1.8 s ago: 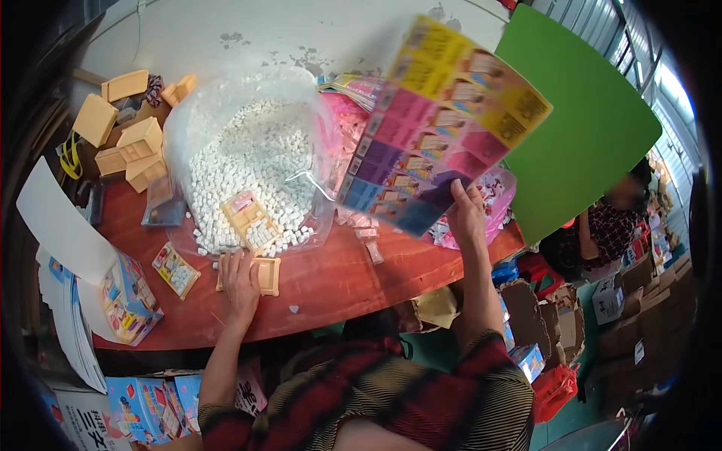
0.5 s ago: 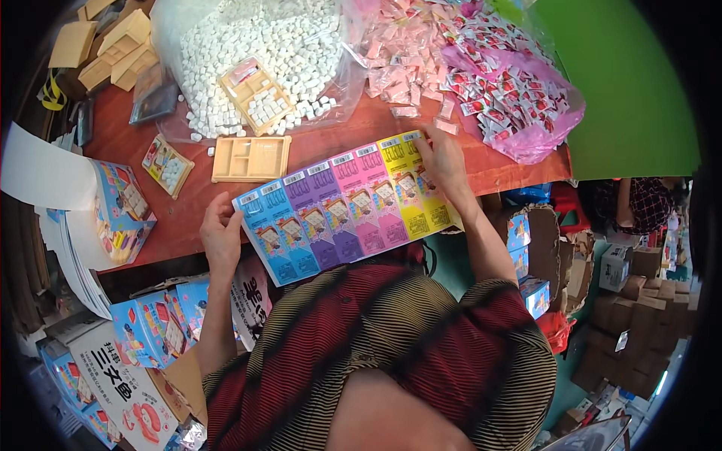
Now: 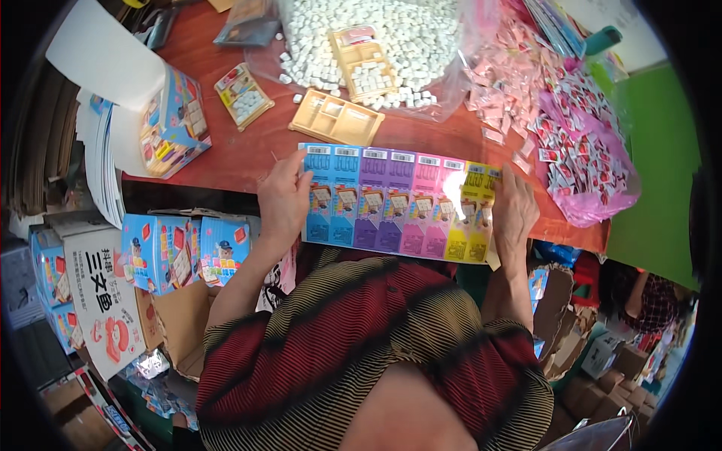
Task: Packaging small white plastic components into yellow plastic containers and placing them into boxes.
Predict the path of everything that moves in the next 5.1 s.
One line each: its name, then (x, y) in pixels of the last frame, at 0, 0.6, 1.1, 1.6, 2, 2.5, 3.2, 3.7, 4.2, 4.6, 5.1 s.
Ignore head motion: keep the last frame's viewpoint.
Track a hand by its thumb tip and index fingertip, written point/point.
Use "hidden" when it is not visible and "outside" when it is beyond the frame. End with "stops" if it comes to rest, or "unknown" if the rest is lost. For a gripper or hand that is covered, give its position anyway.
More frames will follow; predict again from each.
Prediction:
yellow compartment tray: (336, 118) (336, 118) (334, 115) (315, 107) (315, 1) (303, 9) stops
yellow sticker label strip: (481, 214) (477, 210) (484, 190) (481, 178) (473, 210) (473, 237) (480, 206) (479, 208) (482, 204) (491, 218) (492, 216)
left hand: (308, 176)/(304, 153) (317, 169)/(318, 147) (318, 178)/(317, 157) (322, 176)/(321, 156) (320, 175)/(319, 157) (322, 174)/(319, 158) (299, 172)/(298, 158) (298, 170)/(296, 157) (296, 171)/(295, 160) (294, 167)/(295, 147) (309, 171)/(312, 153)
right hand: (504, 186)/(509, 168) (493, 166)/(497, 152) (322, 140)/(325, 139) (314, 133)/(317, 134) (321, 21)/(322, 19) (312, 101)/(309, 97) (492, 177)/(499, 167) (488, 180)/(492, 177) (485, 176)/(496, 154) (501, 190)/(496, 164) (509, 190)/(508, 164)

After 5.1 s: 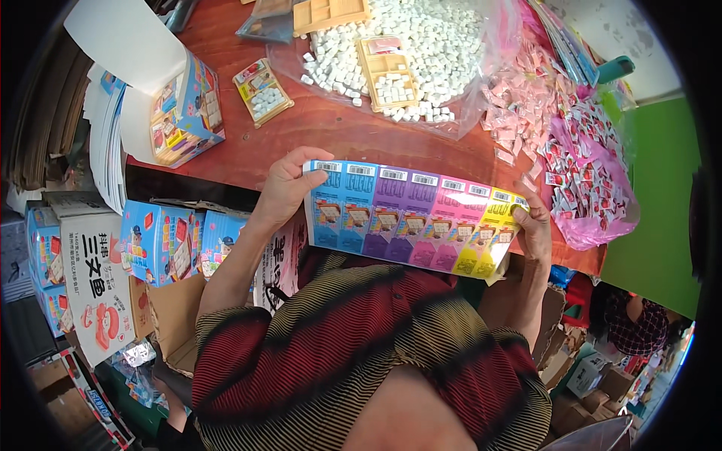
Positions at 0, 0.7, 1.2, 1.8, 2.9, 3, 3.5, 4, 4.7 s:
yellow sticker label strip: (500, 235) (497, 241) (498, 238) (492, 230) (484, 226) stops
left hand: (326, 175)/(331, 157) (323, 178)/(324, 168) (357, 190)/(355, 178) (370, 186)/(367, 177) (396, 189)/(394, 181) (394, 190)/(392, 183) (408, 194)/(409, 183) (435, 196)/(432, 188) (441, 197)/(440, 191)
right hand: (516, 211)/(517, 185) (507, 212)/(504, 207) (506, 207)/(502, 203) (498, 199)/(494, 193) (490, 200)/(486, 182) (489, 200)/(486, 179) (489, 201)/(489, 202) (486, 201)/(485, 201) (483, 204)/(484, 201)

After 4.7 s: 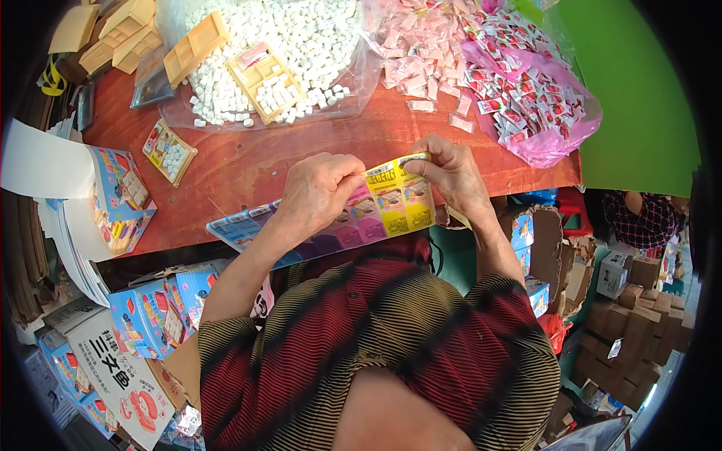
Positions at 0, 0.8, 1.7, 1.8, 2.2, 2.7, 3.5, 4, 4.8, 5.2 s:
multicolored sticker label sheet: (341, 219) (341, 214) (349, 208) (350, 210) (352, 210) (349, 209) (337, 200) (320, 205) (329, 203) (329, 203)
yellow sticker label strip: (416, 193) (438, 188) (452, 163) (452, 176) (452, 174) (453, 168) (445, 161) (419, 181) (401, 170) (401, 170)
left hand: (360, 180)/(356, 175) (350, 182)/(342, 176) (325, 185)/(314, 182) (326, 186)/(318, 181) (310, 191)/(302, 186) (304, 189)/(299, 183) (265, 185)/(266, 183) (243, 191)/(243, 192) (251, 92)/(239, 93) (255, 88)/(260, 82)
right hand: (411, 167)/(411, 163) (444, 153)/(453, 156) (374, 166)/(372, 147) (354, 178)/(354, 168) (357, 175)/(359, 170) (350, 168)/(351, 162) (352, 150)/(356, 147) (388, 138)/(390, 135) (287, 71)/(296, 52) (277, 69)/(280, 59)

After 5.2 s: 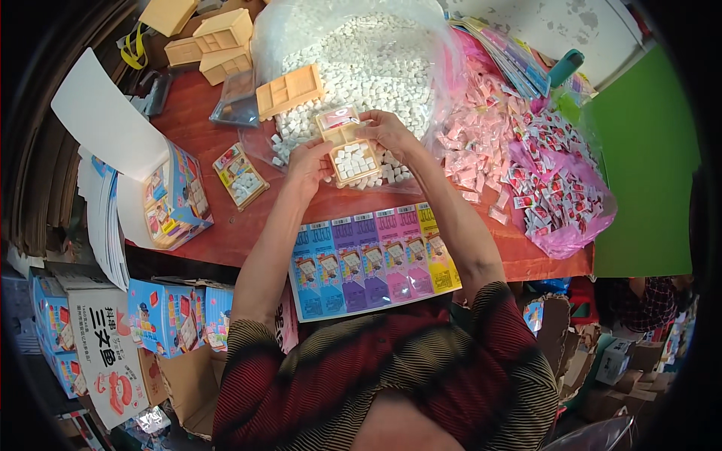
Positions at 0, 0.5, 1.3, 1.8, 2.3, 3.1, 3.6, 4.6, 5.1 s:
filled yellow tray with clear lid: (347, 147) (376, 184) (387, 207) (381, 208) (393, 205) (400, 209) (401, 207) (416, 209) (429, 199)
yellow sticker label strip: (438, 248) (438, 248) (449, 249) (450, 271) (499, 238) (405, 203) (400, 202) (413, 204) (432, 203)
left hand: (334, 144)/(337, 140) (373, 185)/(375, 166) (384, 209)/(383, 192) (378, 205)/(375, 189) (390, 204)/(387, 188) (398, 212)/(395, 197) (395, 214)/(393, 201) (395, 211)/(404, 198) (399, 206)/(381, 190)
right hand: (356, 133)/(358, 124) (411, 152)/(407, 148) (442, 207)/(443, 200) (470, 245)/(474, 240) (509, 182)/(507, 176) (443, 183)/(452, 179) (428, 191)/(443, 174) (426, 209)/(421, 203) (438, 210)/(435, 199)

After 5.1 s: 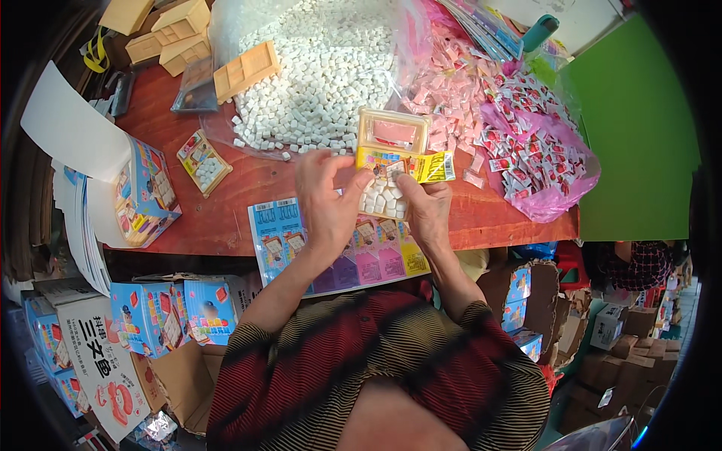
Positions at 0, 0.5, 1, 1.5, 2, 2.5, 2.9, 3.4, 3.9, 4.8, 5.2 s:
filled yellow tray with clear lid: (389, 165) (374, 163) (366, 207) (374, 224) (367, 191) (227, 161) (182, 158) stops
yellow compartment tray: hidden hidden hidden hidden hidden hidden hidden hidden (248, 80) (286, 116) (302, 106)
yellow sticker label strip: (394, 168) (378, 165) (381, 183) (353, 206) (349, 206) (224, 159) (180, 154) stops
left hand: (361, 176)/(341, 161) (364, 180)/(369, 164) (357, 206)/(361, 192) (337, 210)/(346, 201) (343, 216)/(338, 205) (223, 167)/(217, 157) (214, 169)/(187, 157) (250, 152)/(237, 141) (244, 101)/(257, 94) (277, 117)/(282, 117) (294, 106)/(296, 103)
right hand: (404, 177)/(400, 165) (397, 173)/(392, 163) (392, 213)/(402, 189) (379, 240)/(370, 213) (365, 222)/(359, 197) (315, 170)/(308, 152) (262, 82)/(258, 79) (256, 96)/(258, 95) (260, 88)/(262, 81) (331, 101)/(328, 81) (328, 83)/(333, 73)

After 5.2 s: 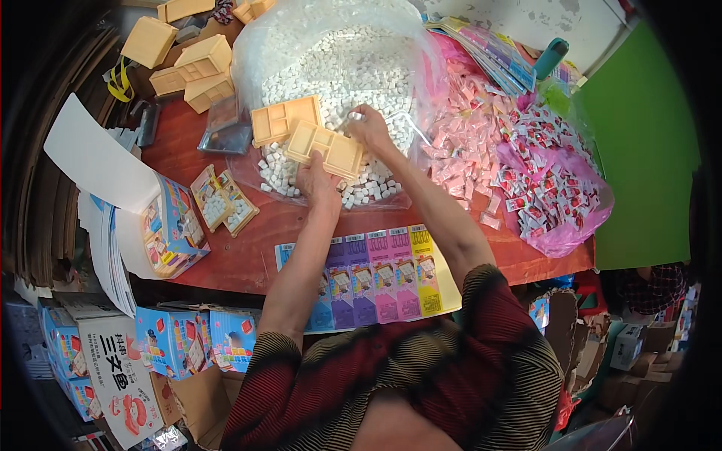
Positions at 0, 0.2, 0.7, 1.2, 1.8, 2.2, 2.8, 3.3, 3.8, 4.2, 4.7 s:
yellow compartment tray: (325, 151) (328, 144) (331, 140) (342, 147) (330, 153) (321, 160) (331, 171) (338, 177) (341, 176) (346, 177) (372, 186)
handful of small white pieces: (354, 116) (351, 128) (350, 144) (359, 157) (342, 167) (332, 167) (339, 180) (347, 186) (352, 186) (357, 188) (381, 198)
small pink packet: hidden hidden hidden hidden hidden hidden hidden hidden hidden (471, 111) (355, 152)
left hand: (318, 152)/(319, 148) (321, 147)/(316, 140) (322, 140)/(320, 133) (330, 142)/(334, 137) (316, 149)/(322, 142) (303, 153)/(314, 146) (310, 163)/(320, 154) (320, 170)/(327, 160) (324, 170)/(329, 160) (331, 167)/(337, 157) (360, 172)/(364, 164)
right hand: (350, 127)/(354, 116) (343, 130)/(347, 126) (360, 123)/(355, 115) (354, 137)/(350, 135) (356, 128)/(354, 127) (488, 183)/(487, 175) (493, 224)/(489, 220) (493, 214)/(493, 204) (464, 112)/(461, 109) (476, 116)/(476, 111) (359, 159)/(358, 150)

